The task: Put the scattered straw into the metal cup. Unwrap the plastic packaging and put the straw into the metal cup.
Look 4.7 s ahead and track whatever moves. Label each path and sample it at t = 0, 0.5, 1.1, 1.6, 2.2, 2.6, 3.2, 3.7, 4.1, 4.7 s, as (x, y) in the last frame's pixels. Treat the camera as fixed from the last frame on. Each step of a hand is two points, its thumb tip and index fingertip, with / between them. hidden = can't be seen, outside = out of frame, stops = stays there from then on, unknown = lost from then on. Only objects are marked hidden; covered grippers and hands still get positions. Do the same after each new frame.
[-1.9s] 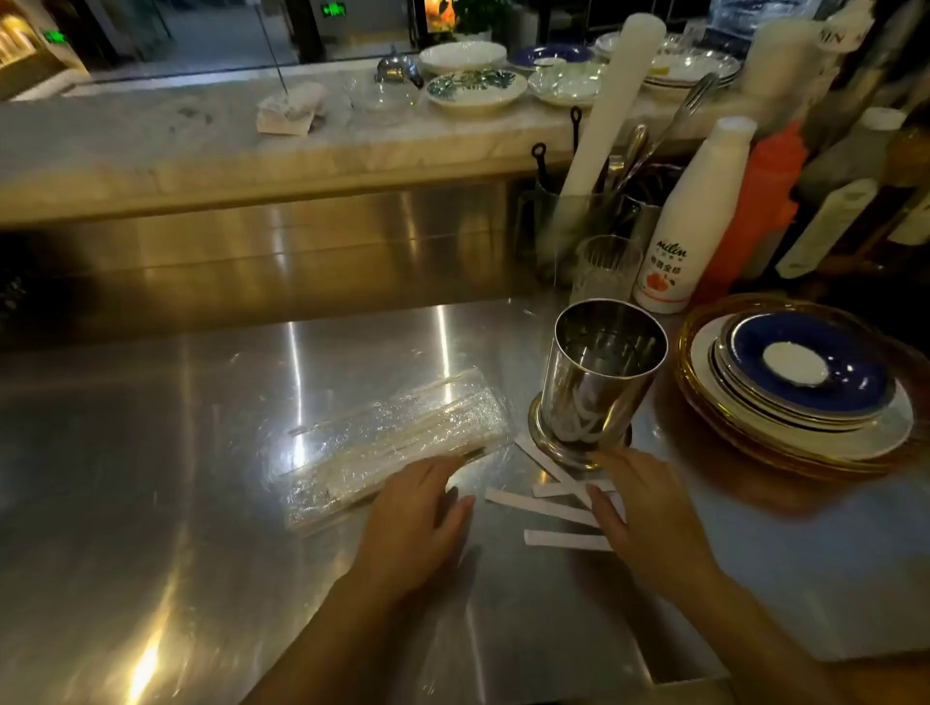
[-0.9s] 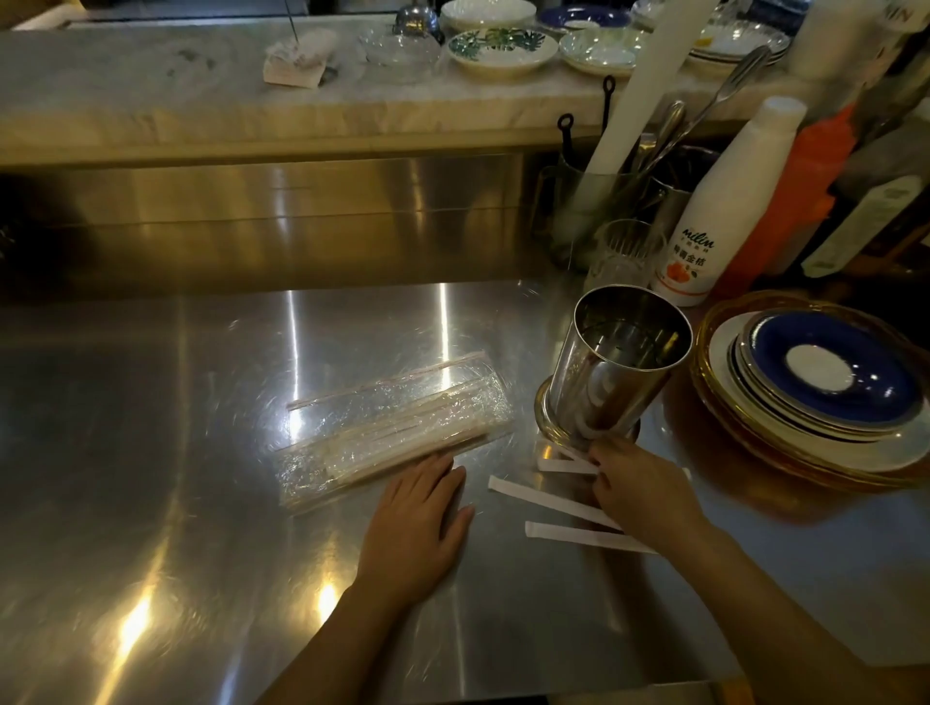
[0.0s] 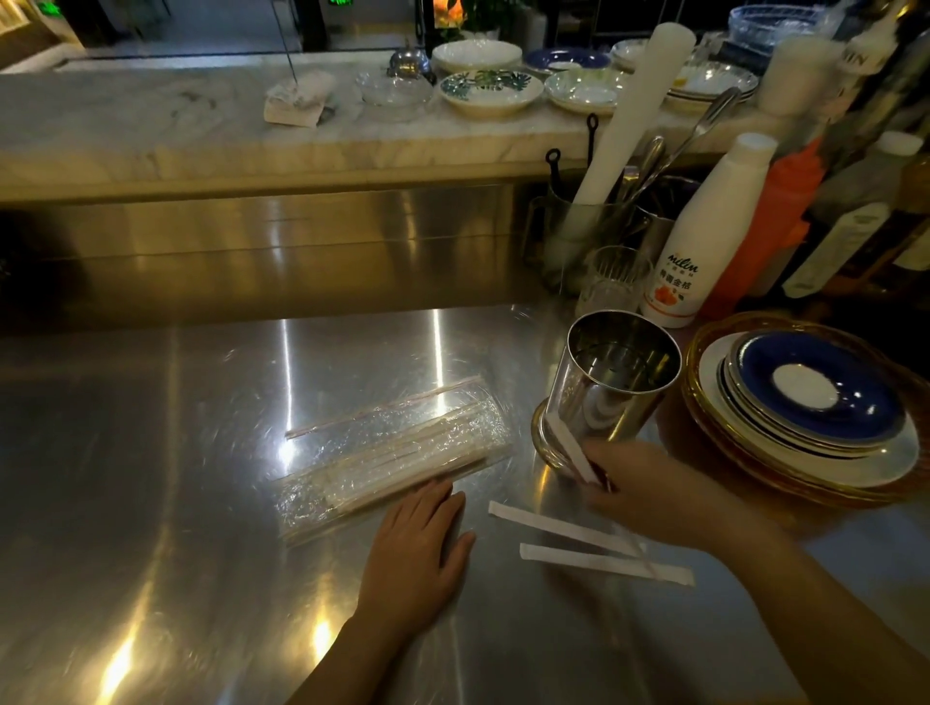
paper-wrapped straw: (594, 481) (687, 243) hidden hidden hidden hidden hidden hidden hidden hidden
paper-wrapped straw: (597, 486) (695, 250) hidden hidden hidden hidden hidden hidden hidden hidden
paper-wrapped straw: (567, 529) (567, 529) (567, 529) (561, 528) (586, 517) (592, 559) (618, 378) (632, 339) hidden hidden
paper-wrapped straw: (606, 564) (606, 564) (606, 564) (606, 564) (606, 564) (601, 552) (632, 387) (640, 340) hidden hidden
left hand: (471, 530)/(463, 491) (472, 531)/(464, 489) (470, 530)/(462, 491) (470, 530)/(462, 490) (467, 532)/(461, 492) (467, 533)/(461, 494) (468, 532)/(462, 492) (467, 531)/(461, 492) (463, 526)/(461, 490) (403, 463)/(375, 416)
right hand: (573, 483)/(571, 491) (646, 254)/(648, 239) (631, 312)/(631, 306) (542, 520)/(529, 505) (572, 553)/(548, 498) (565, 555)/(552, 522) (580, 369)/(581, 397) (607, 334)/(630, 343) (579, 311)/(585, 307) (418, 471)/(408, 415)

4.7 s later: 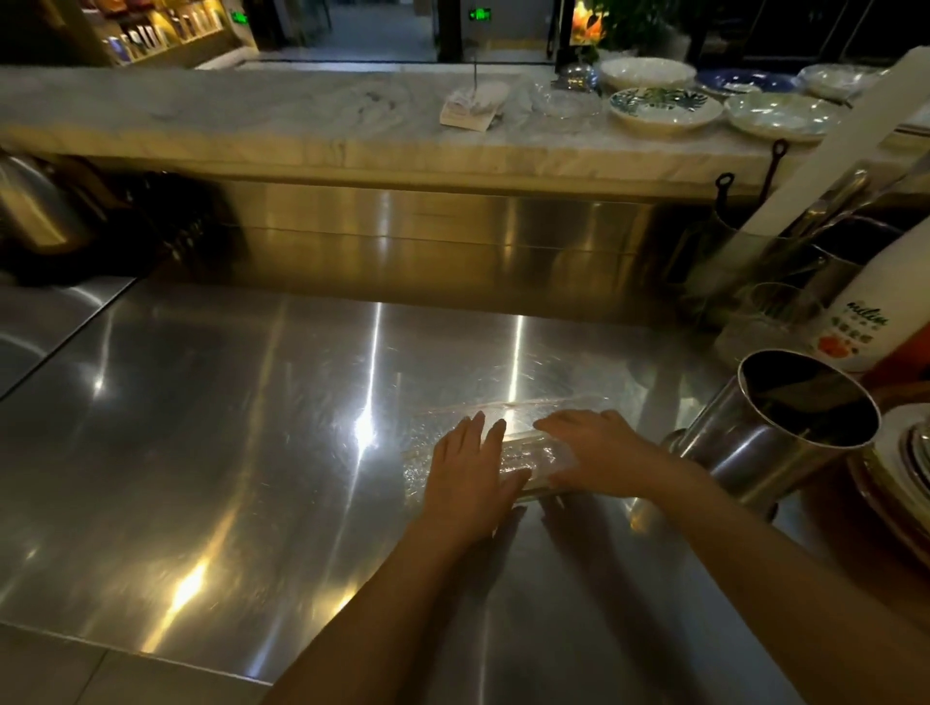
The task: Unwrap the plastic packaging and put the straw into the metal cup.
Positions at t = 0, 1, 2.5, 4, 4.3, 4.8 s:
bundle of paper-wrapped straws: (520, 462) (539, 498) (534, 527) (524, 525) (527, 521) (518, 516)
clear plastic wrapper: (516, 452) (528, 480) (522, 443) (524, 398) (532, 399) (532, 397)
left hand: (525, 463)/(501, 412) (508, 519)/(542, 467) (551, 544)/(543, 518) (530, 567)/(540, 519) (558, 405)/(570, 363) (581, 272)/(576, 273)
right hand: (537, 475)/(531, 418) (531, 469)/(557, 433) (558, 402)/(578, 399) (588, 339)/(600, 340) (574, 336)/(589, 334) (604, 323)/(609, 299)

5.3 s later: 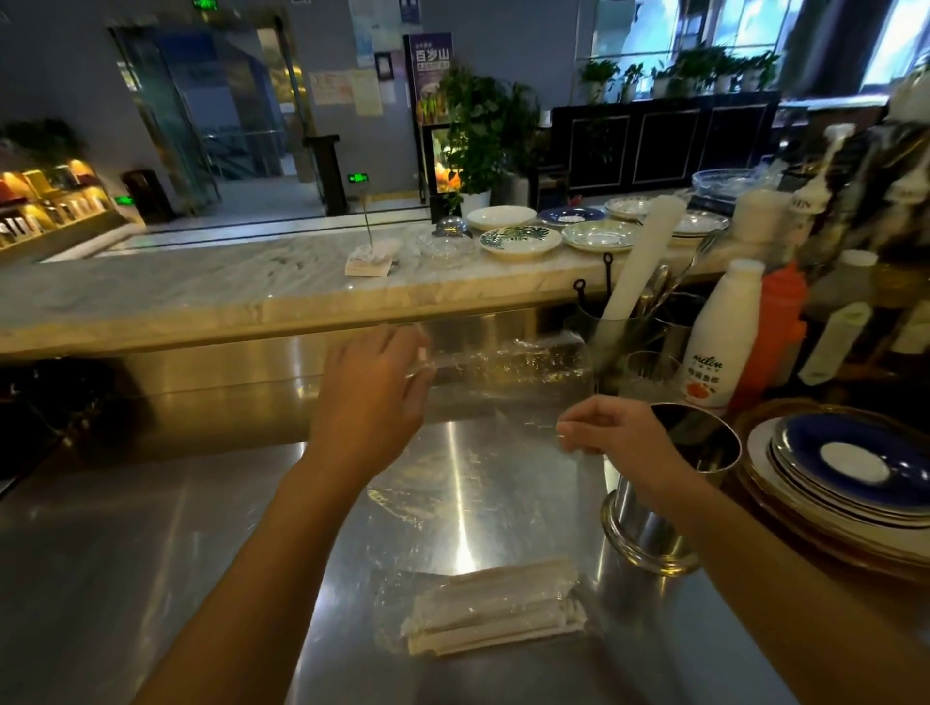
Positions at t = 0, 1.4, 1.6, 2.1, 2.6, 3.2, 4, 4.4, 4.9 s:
bundle of paper-wrapped straws: (496, 608) (564, 502) (575, 501) (577, 498) (609, 510) (572, 493) (533, 541) (532, 549) (550, 551)
clear plastic wrapper: (480, 472) (421, 389) (412, 380) (427, 430) (459, 493) (460, 484) (484, 470) (480, 484) (499, 471)
left hand: (431, 367)/(428, 348) (582, 368)/(597, 345) (561, 374)/(566, 368) (516, 343)/(515, 349) (419, 419)/(422, 419) (453, 414)/(446, 373) (421, 403)/(430, 406) (539, 432)/(529, 383) (574, 412)/(565, 410)
right hand: (559, 427)/(556, 422) (550, 410)/(557, 420) (557, 409)/(555, 409) (613, 431)/(611, 425) (605, 405)/(602, 402) (600, 388)/(597, 385) (645, 395)/(646, 396) (633, 407)/(632, 408) (661, 413)/(661, 415)

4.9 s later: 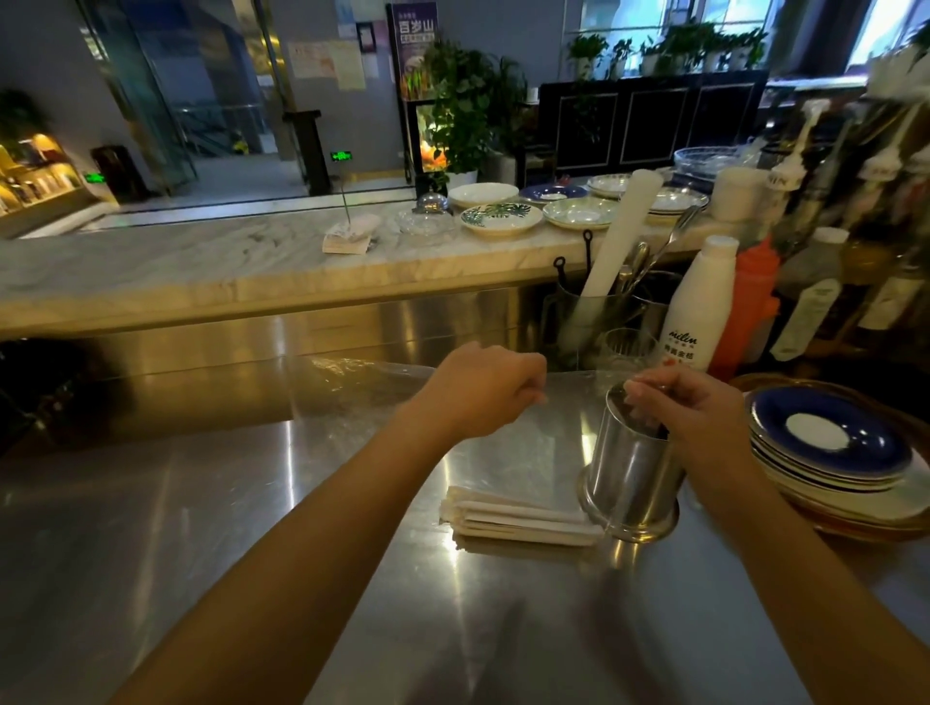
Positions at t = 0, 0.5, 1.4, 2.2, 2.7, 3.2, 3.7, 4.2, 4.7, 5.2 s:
bundle of paper-wrapped straws: (522, 519) (558, 467) (861, 423) outside outside outside (876, 384) (850, 386) (851, 376) (831, 364)
clear plastic wrapper: (472, 443) (499, 371) (806, 278) outside outside (872, 215) (851, 219) (824, 232) (809, 231) (788, 227)
left hand: (546, 385)/(538, 383) (574, 294)/(564, 301) (923, 102)/(879, 119) outside outside (812, 108)/(809, 118) (792, 126)/(800, 131) (765, 137)/(774, 140) (707, 184)/(711, 187) (650, 200)/(657, 206)
right hand: (630, 384)/(629, 385) (652, 439)/(649, 430) outside outside outside outside outside outside outside outside

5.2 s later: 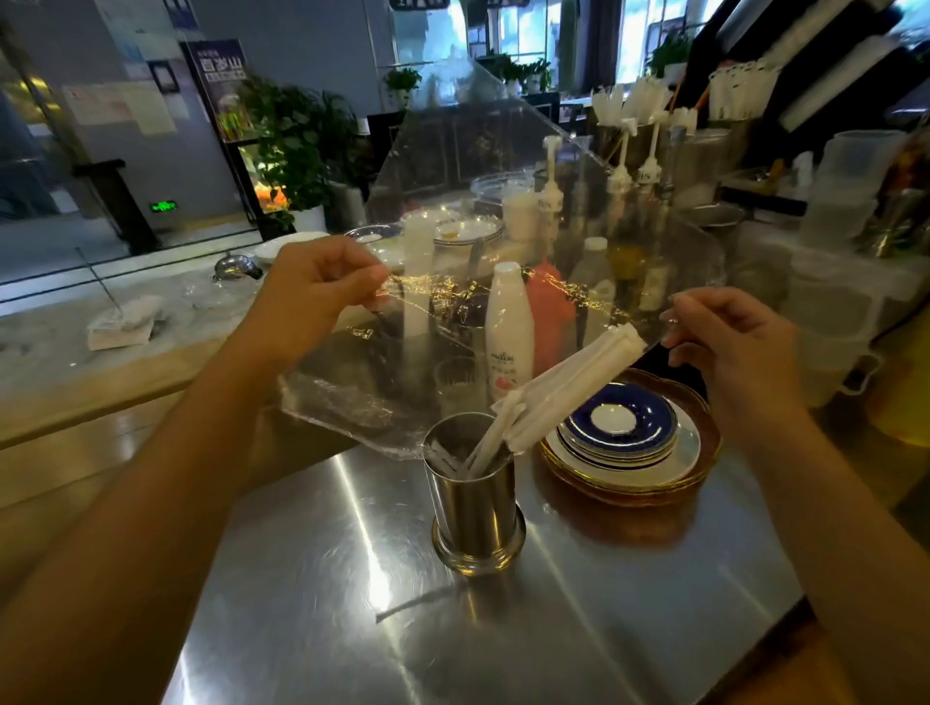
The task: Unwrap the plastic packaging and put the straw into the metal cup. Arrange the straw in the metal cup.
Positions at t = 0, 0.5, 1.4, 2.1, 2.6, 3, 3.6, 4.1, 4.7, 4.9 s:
bundle of paper-wrapped straws: (564, 390) (548, 384) (490, 437) (450, 453) stops
clear plastic wrapper: (501, 276) (478, 283) (444, 278) (365, 287) (313, 283) (299, 236) (283, 375) (272, 597) (317, 687) (293, 660)
left hand: (384, 267)/(391, 272) (366, 305)/(364, 301) (332, 331)/(333, 335) (271, 365)/(277, 366) (245, 367)/(252, 365) (234, 336)/(249, 336) (211, 385)/(222, 399) (181, 609)/(183, 636) (231, 673)/(200, 653) (302, 583)/(294, 569)
right hand: (679, 300)/(676, 299) (631, 297)/(623, 305) (580, 352)/(571, 355) (514, 298)/(505, 302) (491, 271)/(483, 273) (508, 229)/(496, 235) (475, 299)/(474, 315) (403, 489)/(401, 507) (420, 573)/(423, 545) (392, 531)/(395, 525)

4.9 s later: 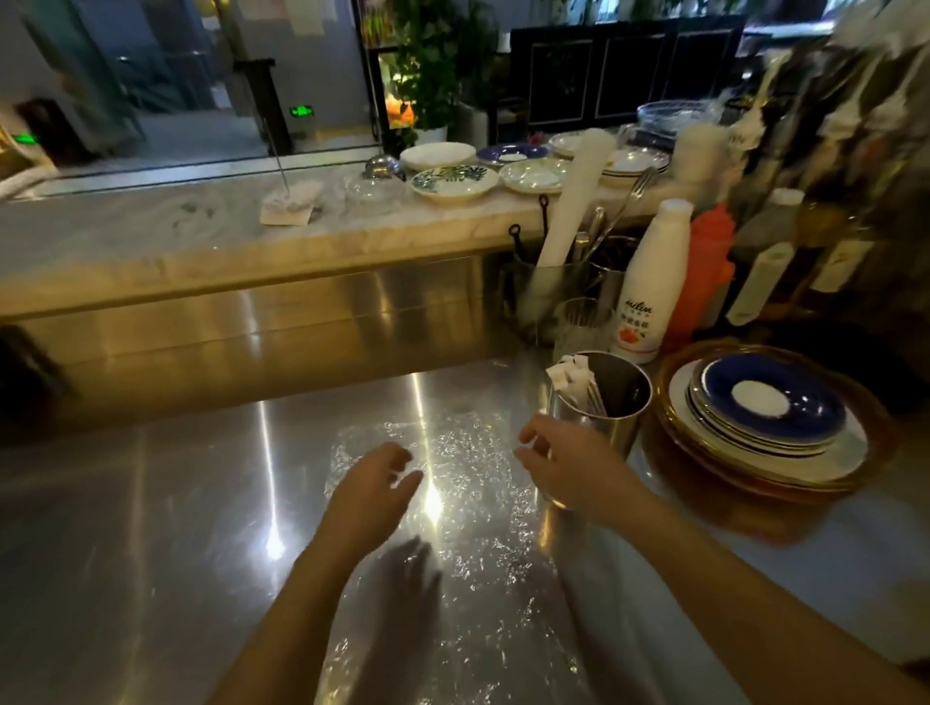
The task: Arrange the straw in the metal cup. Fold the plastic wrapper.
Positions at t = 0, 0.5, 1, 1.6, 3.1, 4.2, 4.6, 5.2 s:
bundle of paper-wrapped straws: (578, 387) (578, 376) (578, 365) (569, 378) (577, 386) stops
clear plastic wrapper: (436, 552) (436, 552) (436, 552) (436, 552) (425, 562) (408, 531) (397, 510) (412, 575)
left hand: (420, 467)/(413, 454) (590, 374)/(576, 329) (601, 416)/(584, 352) (590, 435)/(584, 367) (344, 552)/(307, 556) (314, 535)/(310, 524) (292, 519)/(295, 519) (267, 527)/(287, 515)
right hand: (513, 445)/(514, 440) (597, 368)/(583, 344) (582, 382)/(573, 343) (576, 394)/(570, 376) (500, 520)/(519, 498) (486, 475)/(487, 477) (487, 474)/(477, 470) (511, 482)/(497, 483)

